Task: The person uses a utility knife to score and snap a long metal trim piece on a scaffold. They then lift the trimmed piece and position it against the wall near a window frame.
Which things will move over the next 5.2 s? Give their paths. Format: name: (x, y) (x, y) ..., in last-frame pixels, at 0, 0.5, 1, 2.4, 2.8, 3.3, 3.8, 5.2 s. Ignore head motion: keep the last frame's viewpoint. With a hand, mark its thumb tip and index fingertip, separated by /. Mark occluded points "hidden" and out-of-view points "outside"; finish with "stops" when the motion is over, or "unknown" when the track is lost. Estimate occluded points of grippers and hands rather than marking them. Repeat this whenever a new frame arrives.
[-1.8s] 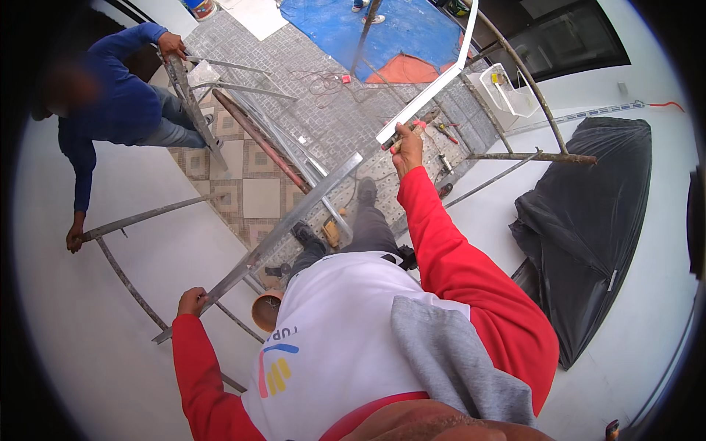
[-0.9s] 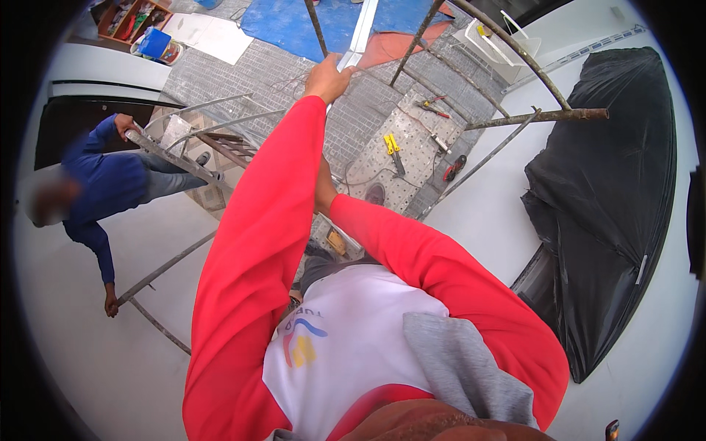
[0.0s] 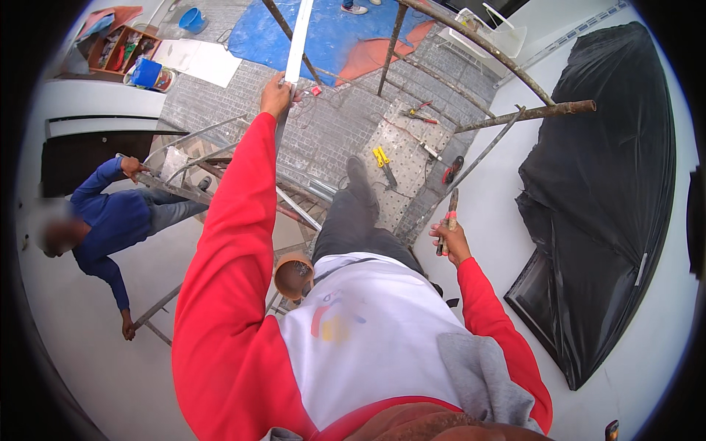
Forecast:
long silver metal trim: (286, 101) (313, 104) (328, 104) (348, 108) (350, 106) (341, 100) (348, 100) (353, 102)
tin snips with pink-banded handles: (451, 217) (370, 50) (379, 29) (395, 47) (396, 38) (413, 72) (378, 114) (376, 117)
left hand: (288, 82)/(289, 74) (309, 104)/(311, 94) (315, 103)/(319, 101) (341, 108)/(348, 96) (340, 108)/(345, 104) (330, 105)/(333, 106) (340, 106)/(339, 108) (344, 104)/(344, 106)
right hand: (435, 225)/(439, 220) (352, 50)/(356, 53) (363, 30)/(371, 25) (380, 43)/(380, 42) (383, 38)/(380, 39) (405, 81)/(407, 80) (376, 131)/(380, 116) (377, 136)/(381, 122)

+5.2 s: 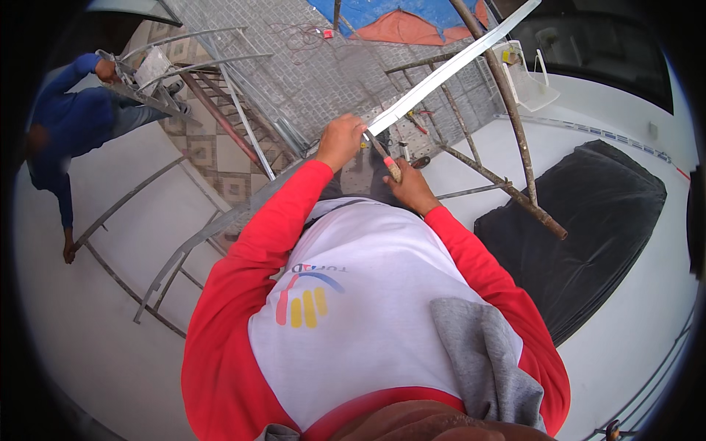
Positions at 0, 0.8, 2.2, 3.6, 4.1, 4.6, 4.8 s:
long silver metal trim: (373, 129) (367, 122) (373, 112) (373, 106) stops
tin snips with pink-banded handles: (387, 161) (390, 146) (395, 140) (398, 137) (401, 130) stops
left hand: (364, 127)/(362, 126) (358, 119)/(355, 117) (365, 109)/(358, 107) (364, 104)/(356, 113) (370, 100)/(360, 108) (370, 97)/(356, 111) (368, 98)/(361, 114)
right hand: (380, 182)/(389, 167) (385, 163)/(392, 145) (391, 155)/(395, 136) (393, 156)/(395, 137) (400, 145)/(403, 123) (406, 143)/(406, 129) (405, 141)/(405, 125)

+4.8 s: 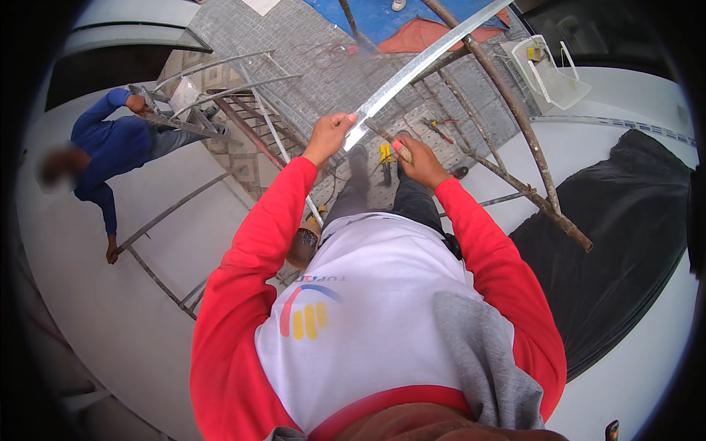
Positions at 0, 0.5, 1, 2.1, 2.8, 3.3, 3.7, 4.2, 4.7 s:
long silver metal trim: (359, 120) (353, 127) (352, 133) (364, 138) (375, 136) (388, 132) (415, 112) (423, 104) (423, 103)
tin snips with pink-banded handles: (395, 143) (401, 144) (382, 172) (404, 175) (444, 88) (426, 116) (432, 128) (453, 141) (448, 136)
left hand: (352, 116)/(349, 132) (345, 132)/(343, 142) (344, 139)/(340, 144) (356, 142)/(356, 142) (334, 186)/(325, 188) (397, 113)/(397, 101) (414, 105)/(409, 104) (417, 105)/(412, 102) (418, 109)/(415, 101)
right hand: (397, 155)/(397, 139) (401, 157)/(402, 138) (381, 189)/(379, 163) (402, 193)/(402, 175) (424, 80)/(432, 78) (404, 122)/(412, 111) (416, 139)/(421, 131) (451, 158)/(460, 131) (450, 154)/(457, 131)

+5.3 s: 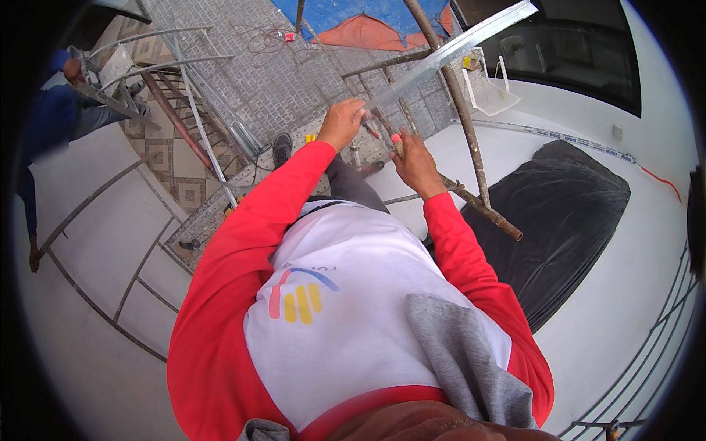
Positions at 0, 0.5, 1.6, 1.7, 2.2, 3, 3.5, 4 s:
tin snips with pink-banded handles: (394, 138) (385, 139) (382, 142) (383, 137) (388, 139) (386, 128) stops
left hand: (363, 111)/(362, 103) (364, 111)/(363, 106) (362, 110)/(360, 108) (363, 106)/(362, 104) (361, 103)/(359, 105) (355, 101)/(352, 98) (356, 98)/(353, 96) (357, 93)/(356, 93)
right hand: (393, 154)/(404, 128) (382, 158)/(392, 133) (380, 158)/(390, 144) (381, 154)/(391, 141) (387, 149)/(393, 135) (389, 143)/(393, 123) (385, 144)/(392, 128) (385, 138)/(390, 124)

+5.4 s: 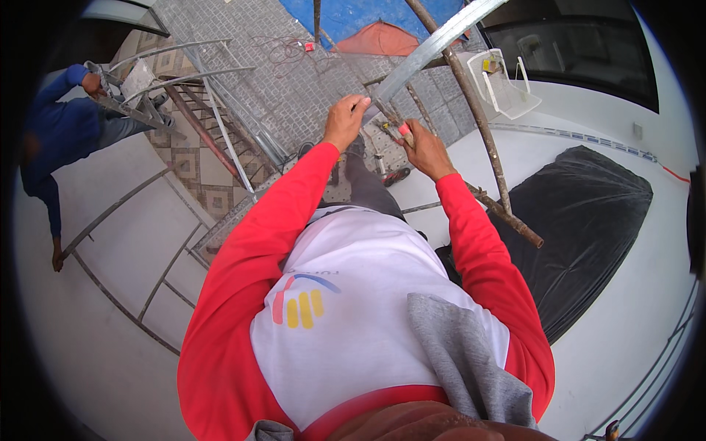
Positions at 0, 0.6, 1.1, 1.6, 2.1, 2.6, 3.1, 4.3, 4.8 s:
long silver metal trim: (373, 105) (365, 110) (361, 111) (362, 110) (364, 116) (363, 128) (399, 101) (434, 108) (432, 116)
tin snips with pink-banded handles: (402, 129) (402, 132) (392, 140) (386, 138) (387, 141) (375, 157) (410, 159) (559, 93) (553, 94)
left hand: (367, 99)/(364, 101) (364, 103)/(362, 111) (356, 110)/(355, 108) (358, 108)/(357, 107) (371, 95)/(374, 92) (440, 68)/(446, 63) (444, 61)/(448, 57) (458, 86)/(461, 74) (529, 56)/(528, 41)
right hand: (402, 141)/(407, 126) (403, 139)/(406, 123) (392, 153)/(393, 128) (387, 151)/(389, 131) (393, 153)/(391, 135) (387, 166)/(379, 151) (412, 171)/(413, 151) (558, 109)/(559, 91) (554, 110)/(555, 96)

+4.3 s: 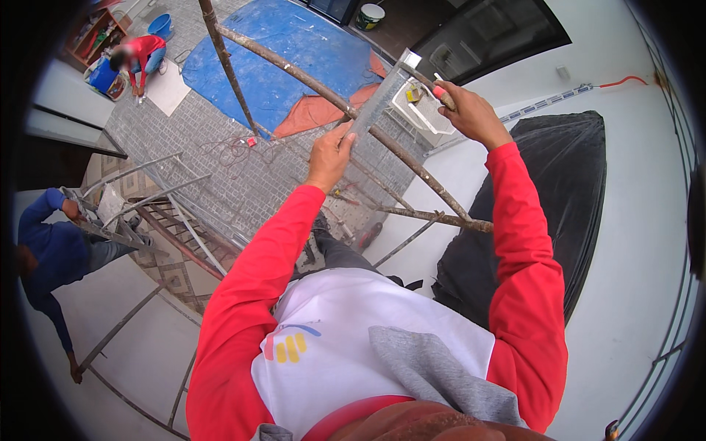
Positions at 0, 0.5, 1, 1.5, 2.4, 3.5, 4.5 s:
long silver metal trim: (341, 163) (335, 172) (324, 163) (323, 154) (315, 147) (304, 179) (262, 171)
tin snips with pink-banded handles: (437, 90) (432, 95) (427, 92) (420, 83) (420, 83) (416, 85) (530, 240)
left hand: (352, 136)/(351, 124) (391, 77)/(386, 64) (389, 54)/(387, 57) (375, 53)/(372, 51) (379, 48)/(374, 59) (341, 76)/(348, 82) (264, 149)/(271, 156)
right hand: (442, 105)/(438, 89) (439, 108)/(436, 96) (430, 100)/(431, 89) (422, 96)/(422, 77) (416, 90)/(418, 76) (417, 95)/(417, 79) (525, 232)/(531, 233)

